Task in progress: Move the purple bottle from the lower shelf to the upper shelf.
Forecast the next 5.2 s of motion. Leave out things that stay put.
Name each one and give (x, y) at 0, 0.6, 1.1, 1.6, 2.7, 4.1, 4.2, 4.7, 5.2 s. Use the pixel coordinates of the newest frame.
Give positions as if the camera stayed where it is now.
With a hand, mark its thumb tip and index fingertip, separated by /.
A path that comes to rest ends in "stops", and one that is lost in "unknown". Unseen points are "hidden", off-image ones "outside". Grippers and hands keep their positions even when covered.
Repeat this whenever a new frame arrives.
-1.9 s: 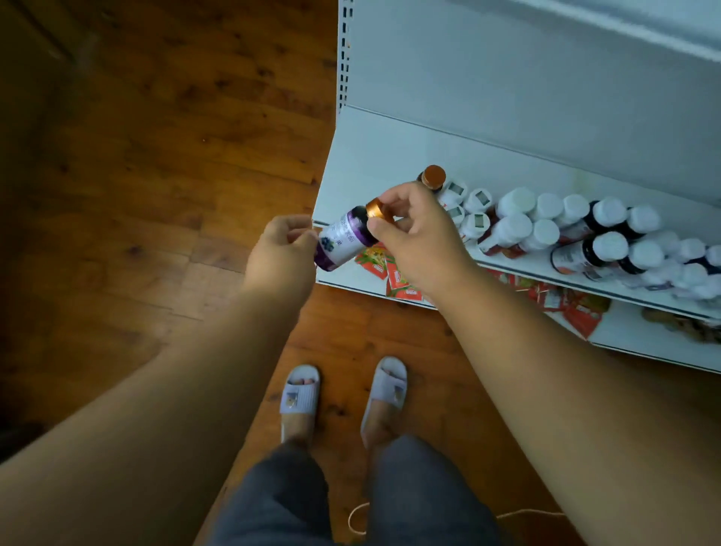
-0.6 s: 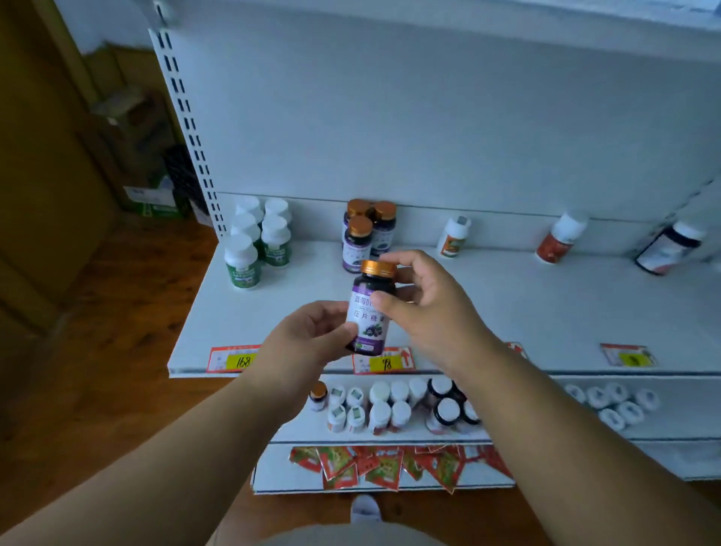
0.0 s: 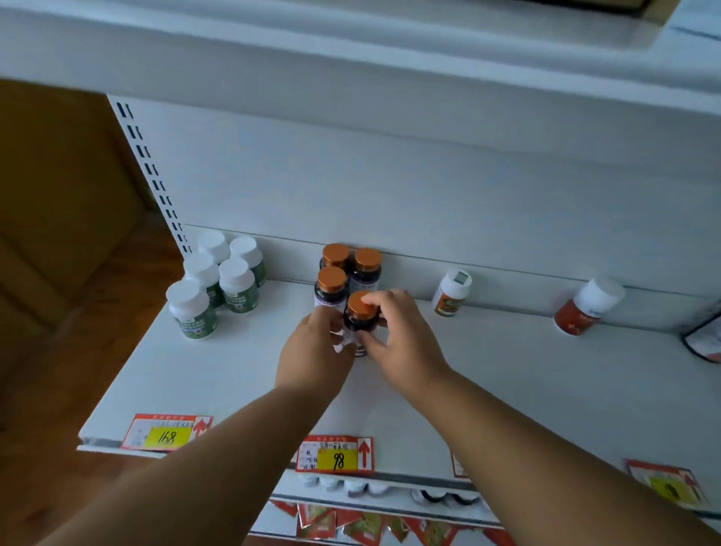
purple bottle with copper cap: (360, 321) (362, 296) stops
purple bottle with copper cap: (282, 451) (282, 451) (282, 451) (282, 451) (279, 451) outside outside (304, 422) (337, 330)
left hand: (353, 340)/(344, 320) (347, 342)/(349, 307) (221, 459)/(230, 405) outside (268, 478)/(265, 451) outside outside (299, 451)/(304, 403) (335, 351)/(326, 335)
right hand: (360, 334)/(363, 301) (360, 316)/(368, 277) (259, 451)/(287, 397) outside/(211, 545) (286, 451)/(287, 433) outside outside (318, 402)/(335, 370) (334, 333)/(355, 302)

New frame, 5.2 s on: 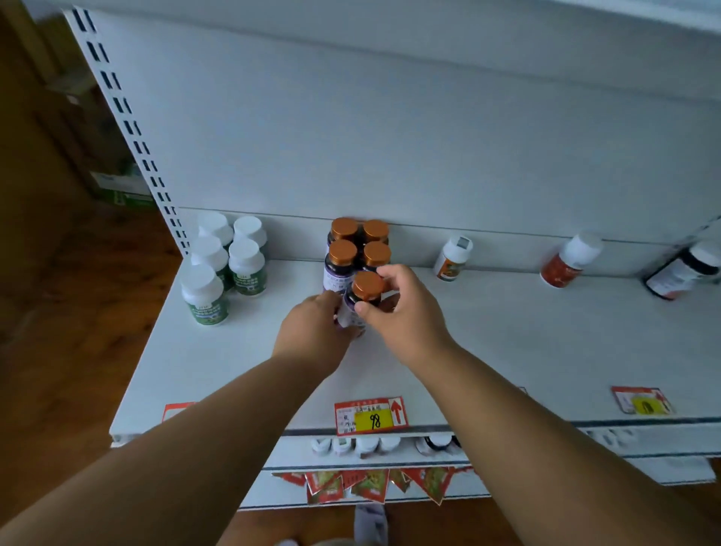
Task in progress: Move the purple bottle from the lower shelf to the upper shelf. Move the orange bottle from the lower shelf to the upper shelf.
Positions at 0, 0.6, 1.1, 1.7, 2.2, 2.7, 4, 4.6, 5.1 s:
purple bottle with copper cap: (362, 299) (339, 293) stops
small white bottle with orange label: (321, 446) (321, 446) (321, 446) (321, 446) (323, 440) (323, 493) (525, 384) (521, 297) (480, 264)
left hand: (358, 321)/(345, 307) (331, 312)/(323, 296) (350, 402)/(346, 372) (333, 511)/(330, 488) (329, 453)/(318, 427) (308, 489)/(308, 478) (548, 373)/(540, 339) (512, 316)/(519, 301) (491, 289)/(495, 278)
right hand: (359, 303)/(375, 272) (346, 309)/(359, 292) (373, 390)/(382, 366) (356, 512)/(361, 488) (335, 472)/(334, 457) (344, 490)/(343, 491) (554, 399)/(546, 375) (521, 305)/(530, 276) (490, 273)/(491, 251)

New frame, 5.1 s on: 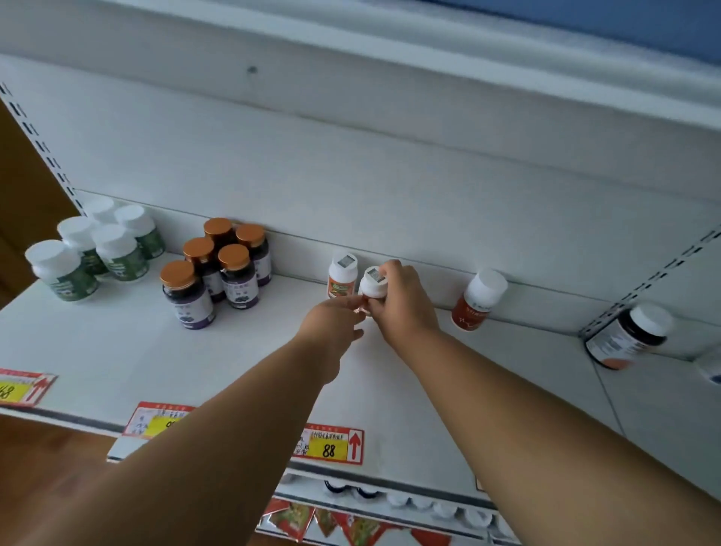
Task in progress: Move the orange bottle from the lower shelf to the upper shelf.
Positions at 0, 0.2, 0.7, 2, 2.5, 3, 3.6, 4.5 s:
small white bottle with orange label: hidden hidden hidden (237, 457) (237, 450) outside (99, 464) (335, 324)
left hand: (358, 314)/(368, 304) (351, 322)/(366, 309) (309, 331)/(336, 313) (184, 514)/(194, 496) (199, 493)/(205, 465) outside outside (330, 350)/(310, 336)
right hand: (372, 298)/(380, 276) (375, 291)/(380, 268) (365, 322)/(386, 287) (208, 493)/(221, 472) (217, 458)/(232, 443) outside outside (319, 333)/(326, 309)

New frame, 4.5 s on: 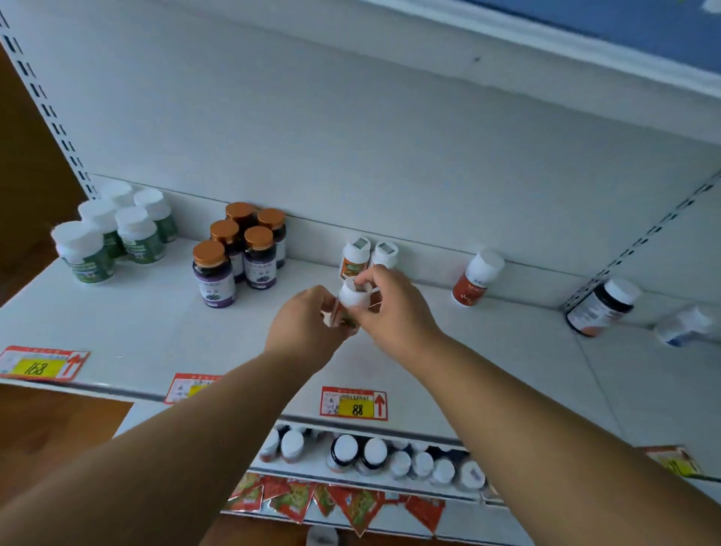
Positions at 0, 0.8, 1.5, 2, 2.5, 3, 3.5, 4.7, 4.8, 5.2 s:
small white bottle with orange label: (349, 303) (353, 278) stops
small white bottle with orange label: (241, 425) (241, 425) (241, 425) (241, 425) (242, 419) (226, 428) outside (278, 381) (336, 356) (400, 306)
left hand: (356, 321)/(336, 309) (335, 283)/(330, 271) (77, 455)/(90, 425) (123, 513)/(134, 485) (202, 460)/(206, 445) (199, 452)/(208, 434) outside (277, 404)/(272, 371) (333, 385)/(325, 351) (393, 318)/(387, 305)
right hand: (348, 304)/(353, 283) (353, 286)/(367, 257) (109, 431)/(129, 395) (148, 501)/(161, 471) (236, 431)/(247, 407) (230, 430)/(239, 420) outside/(100, 538) (310, 359)/(324, 343) (341, 353)/(362, 325) (383, 314)/(402, 290)

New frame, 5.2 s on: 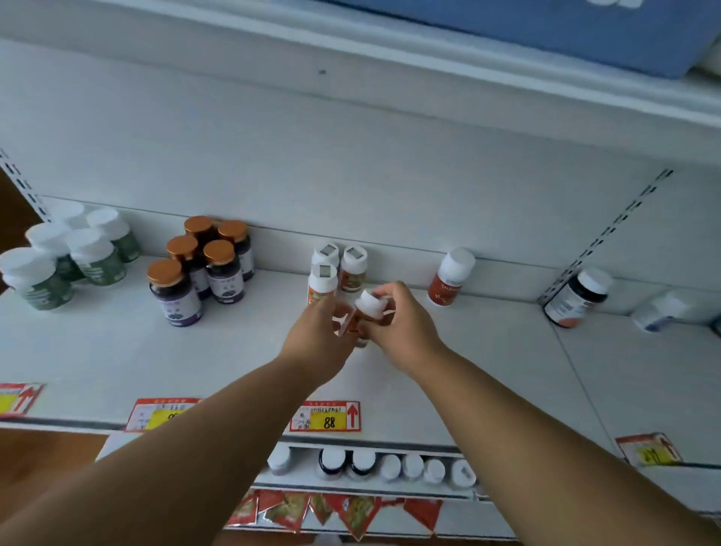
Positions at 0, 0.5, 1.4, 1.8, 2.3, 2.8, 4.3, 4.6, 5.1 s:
small white bottle with orange label: (364, 315) (352, 287) stops
small white bottle with orange label: (213, 432) (213, 432) (213, 432) (213, 432) (213, 432) (168, 467) (316, 336) (317, 317) (320, 312)
left hand: (361, 327)/(355, 313) (327, 320)/(338, 295) outside/(14, 470) (116, 511)/(131, 485) (177, 456)/(189, 431) (153, 465)/(162, 456) (309, 332)/(313, 304) (311, 310)/(311, 288) (296, 328)/(292, 310)
right hand: (352, 323)/(370, 296) (344, 298)/(356, 275) (9, 507)/(44, 451) (141, 524)/(161, 495) (199, 462)/(222, 428) (157, 470)/(175, 455) (312, 350)/(325, 340) (316, 321)/(325, 326) (318, 322)/(333, 318)

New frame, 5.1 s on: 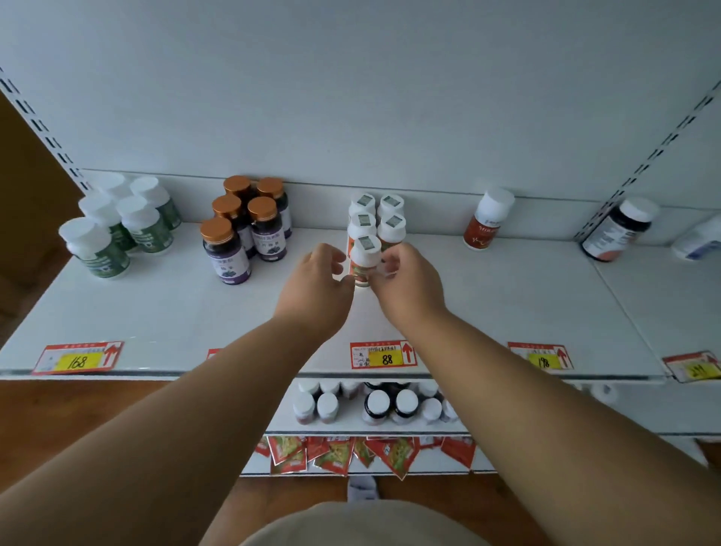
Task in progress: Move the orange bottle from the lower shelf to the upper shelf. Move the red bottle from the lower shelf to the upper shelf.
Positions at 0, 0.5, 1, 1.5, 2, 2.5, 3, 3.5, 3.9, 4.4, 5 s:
red bottle with white cap: (304, 408) (304, 408) (304, 408) (304, 408) (284, 414) (185, 499) (277, 476) (383, 388) (527, 317) (554, 251) (527, 219)
left hand: (348, 273)/(341, 257) (208, 409)/(217, 399) (244, 467)/(251, 456) (288, 421)/(285, 405) (280, 409)/(280, 406) (174, 479)/(189, 490) (259, 522)/(268, 455) (360, 441)/(367, 372) (499, 351)/(506, 301) (536, 282)/(530, 270) (537, 252)/(534, 238)
right hand: (368, 267)/(381, 263) (228, 406)/(243, 371) (263, 467)/(271, 451) (300, 436)/(306, 421) (292, 438)/(294, 418) (178, 511)/(202, 482) (285, 492)/(303, 446) (401, 389)/(405, 371) (528, 308)/(555, 279) (546, 255)/(563, 228) (519, 222)/(532, 203)

